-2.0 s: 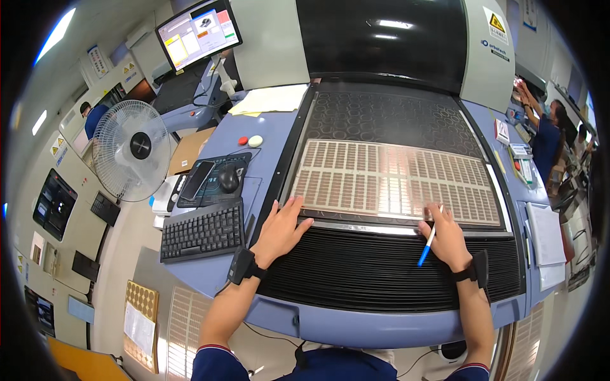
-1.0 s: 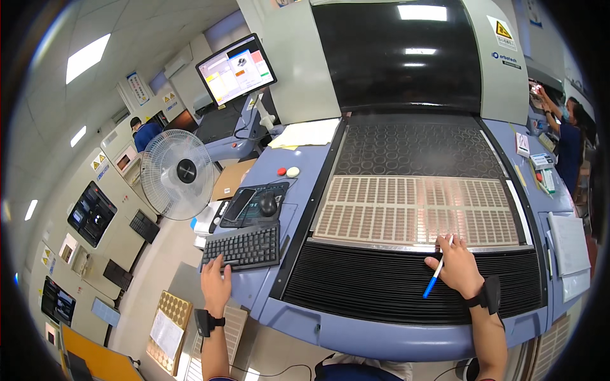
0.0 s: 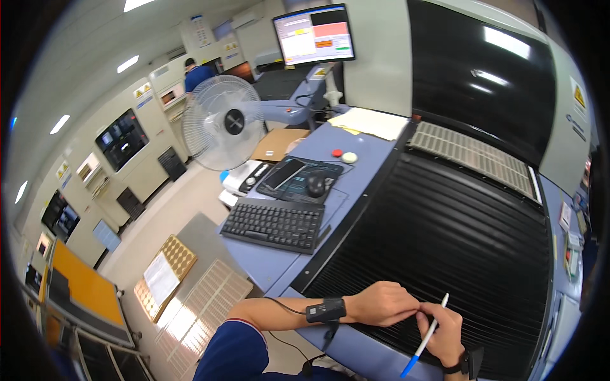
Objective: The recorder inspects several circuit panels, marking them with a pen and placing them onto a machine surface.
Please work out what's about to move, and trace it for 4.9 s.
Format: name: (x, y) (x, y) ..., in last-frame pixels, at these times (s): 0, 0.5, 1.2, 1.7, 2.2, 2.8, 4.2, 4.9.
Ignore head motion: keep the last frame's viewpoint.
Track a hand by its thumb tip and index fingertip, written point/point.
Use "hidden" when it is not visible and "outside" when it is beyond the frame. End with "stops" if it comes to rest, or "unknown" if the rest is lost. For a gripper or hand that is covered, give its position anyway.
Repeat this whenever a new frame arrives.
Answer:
white pen with blue cap: (426, 337) (426, 338) (445, 341) (450, 343) (447, 343) (430, 343) (435, 340) (464, 320)
left hand: (412, 311)/(417, 304) (411, 313)/(412, 308) (391, 318)/(432, 307) (372, 343)/(432, 322) (393, 346)/(433, 317) (404, 308)/(415, 306) (411, 320)/(408, 317) (416, 288)/(413, 286)
right hand: (419, 315)/(422, 306) (419, 316)/(421, 310) (443, 311)/(447, 303) (446, 321)/(447, 311) (445, 319)/(443, 311) (424, 319)/(425, 313) (429, 317)/(429, 312) (460, 292)/(459, 292)

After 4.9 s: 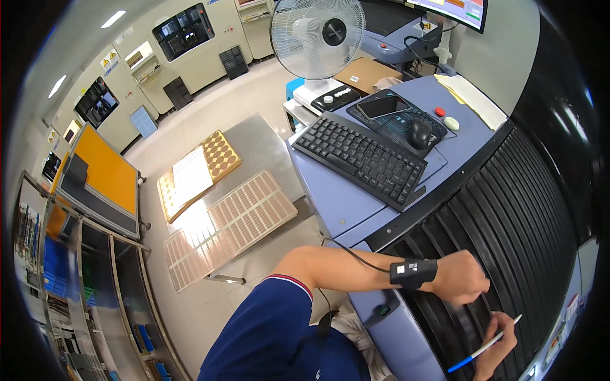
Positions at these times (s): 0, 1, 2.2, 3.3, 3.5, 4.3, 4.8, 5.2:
white pen with blue cap: (486, 346) (492, 337) (499, 333) hidden hidden (498, 335) (477, 336) (472, 327)
copper circuit panel: hidden hidden (551, 251) (558, 251) (560, 251) (521, 259) (517, 269) (519, 275)
left hand: (473, 295)/(472, 290) (469, 231)/(473, 228) (458, 205)/(467, 189) (495, 219)/(502, 190) (500, 253)/(517, 220) (466, 239)/(469, 215) (451, 235)/(449, 206) (388, 181)/(378, 151)
right hand: (497, 318)/(496, 317) (506, 315)/(508, 313) (512, 315)/(515, 312) unknown

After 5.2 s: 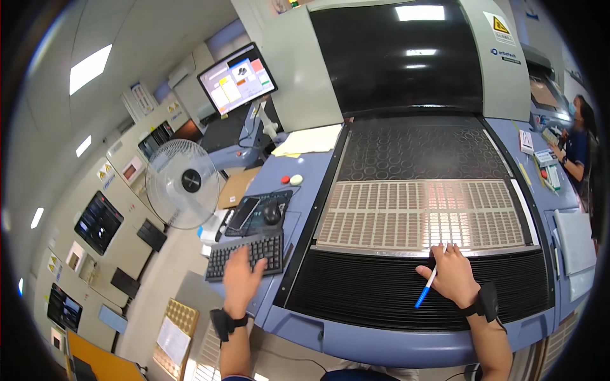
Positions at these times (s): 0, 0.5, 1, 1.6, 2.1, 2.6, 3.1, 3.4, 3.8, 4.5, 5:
white pen with blue cap: (430, 280) (429, 277) (406, 291) (405, 304) (409, 306) (422, 298) stops
copper circuit panel: (421, 214) (425, 211) (410, 143) stops
left hand: (265, 262)/(249, 249) (250, 266)/(245, 261) (383, 265)/(387, 255) (385, 286)/(388, 277) (389, 287)/(390, 282) (396, 281)/(393, 277) (398, 282)/(391, 280) stops
right hand: (418, 271)/(438, 252) (421, 267)/(437, 250) (393, 277)/(393, 262) (391, 288)/(392, 281) (395, 290)/(396, 284) (406, 280)/(405, 276) stops

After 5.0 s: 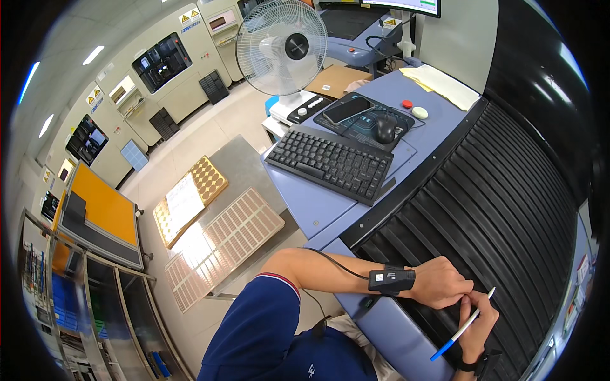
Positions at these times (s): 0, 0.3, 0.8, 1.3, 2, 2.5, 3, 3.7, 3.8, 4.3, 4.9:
white pen with blue cap: (465, 326) (465, 326) (464, 325) (466, 326) (472, 324) (473, 323) (498, 320) (511, 300) (512, 294) (496, 332) outside
copper circuit panel: (533, 173) (533, 173) (533, 173) (533, 173) (533, 173) (533, 173) (533, 173) (506, 232) (513, 229) (403, 229) (365, 264)
left hand: (458, 297)/(456, 290) (459, 296)/(455, 291) (458, 296)/(455, 290) (460, 296)/(457, 290) (466, 283)/(465, 278) (464, 291)/(461, 286) (465, 216)/(463, 212) (449, 203)/(442, 174) (456, 176)/(448, 157) (357, 280)/(355, 245) (254, 224)/(267, 190)
right hand: (466, 298)/(469, 295) (466, 298)/(469, 295) (466, 298)/(469, 295) (467, 298)/(470, 295) (474, 294)/(475, 291) (474, 294)/(474, 292) (506, 289)/(506, 286) (508, 287)/(525, 273) (510, 287)/(528, 270) outside/(512, 354) (455, 363)/(459, 356)

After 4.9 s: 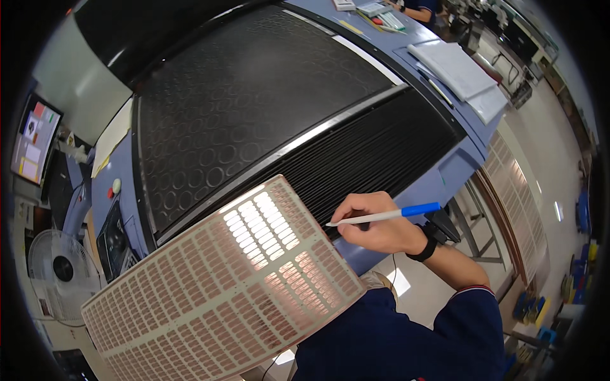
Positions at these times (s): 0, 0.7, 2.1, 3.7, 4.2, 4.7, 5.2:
white pen with blue cap: (383, 215) (377, 217) (402, 189) hidden (494, 239) (512, 275) (542, 325)
copper circuit panel: (224, 291) (226, 291) outside (213, 369) hidden hidden hidden
copper circuit panel: (517, 200) (517, 200) hidden hidden (515, 209) (514, 213) (560, 190)
left hand: (177, 375)/(153, 356) (172, 367)/(155, 343) outside (235, 369)/(227, 365) (204, 324)/(187, 311) (195, 321)/(171, 308) (189, 350)/(172, 325)
right hand: (343, 227)/(337, 219) (334, 232)/(339, 231) (370, 194)/(376, 197) (514, 205)/(520, 199) (499, 240)/(504, 234) (512, 250)/(507, 244) (561, 283)/(560, 280)

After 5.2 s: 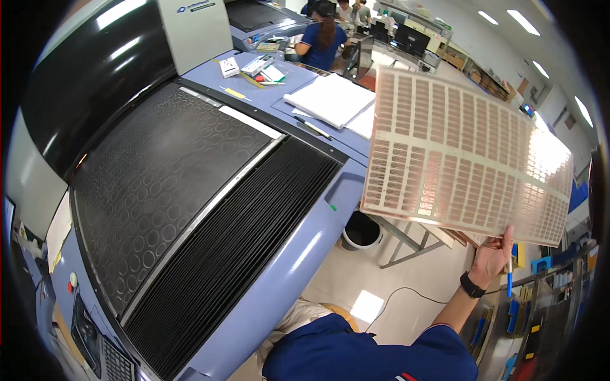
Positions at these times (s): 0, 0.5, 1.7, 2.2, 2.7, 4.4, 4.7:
white pen with blue cap: (510, 273) (381, 260) (381, 187) (201, 118) (150, 150) (195, 276) (199, 284)
copper circuit panel: (472, 157) (339, 110) (230, 139) (96, 156) (129, 198) (135, 230) (105, 209)
left hand: outside outside outside outside outside (139, 331)/(127, 322) (168, 284)/(160, 274)
right hand: (509, 231)/(507, 229) (354, 209)/(353, 186) (339, 146)/(327, 126) (148, 82)/(141, 62) (129, 159)/(119, 149) (179, 280)/(163, 267) (183, 282)/(169, 279)

